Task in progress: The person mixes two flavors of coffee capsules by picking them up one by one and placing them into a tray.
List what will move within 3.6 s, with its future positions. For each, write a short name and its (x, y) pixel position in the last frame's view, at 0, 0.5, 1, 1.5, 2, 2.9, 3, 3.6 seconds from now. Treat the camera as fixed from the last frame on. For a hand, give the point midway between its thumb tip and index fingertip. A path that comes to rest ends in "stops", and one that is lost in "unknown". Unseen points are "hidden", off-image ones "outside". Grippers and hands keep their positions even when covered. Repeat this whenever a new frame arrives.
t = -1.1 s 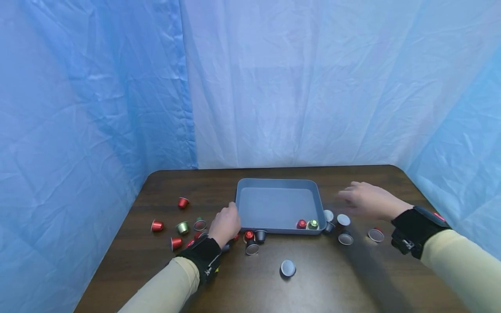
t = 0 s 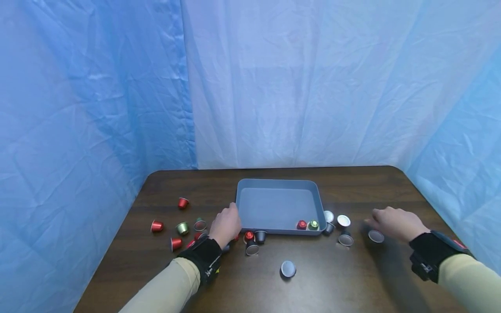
red coffee capsule: (376, 236) (376, 236) (375, 231) (375, 226) (372, 215) (366, 206) (365, 206) (336, 204)
right hand: (368, 225) (367, 229) (371, 233) (368, 229) (366, 220) (359, 211) (357, 211) (329, 209)

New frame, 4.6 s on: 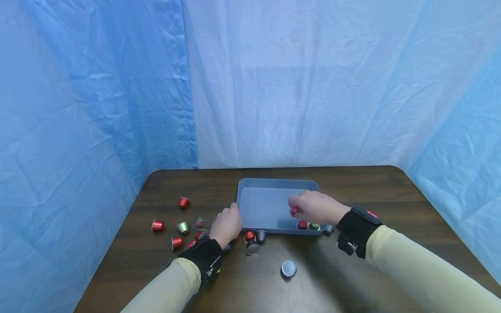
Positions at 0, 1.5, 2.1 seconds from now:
red coffee capsule: (295, 211) (290, 224) (290, 225)
right hand: (289, 216) (285, 226) (287, 220)

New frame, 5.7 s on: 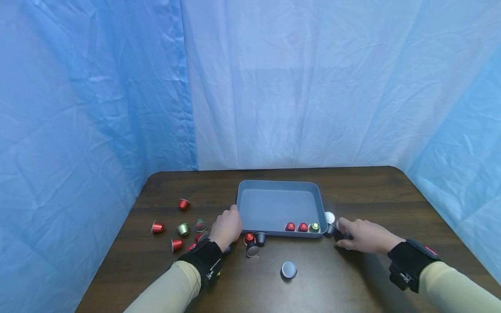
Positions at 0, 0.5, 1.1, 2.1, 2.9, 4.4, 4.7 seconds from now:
dark coffee capsule: (347, 238) (347, 239) (347, 231) (343, 218) (311, 216) (278, 225) (278, 226)
right hand: (335, 239) (337, 241) (338, 236) (336, 221) (305, 218) (273, 226) (274, 227)

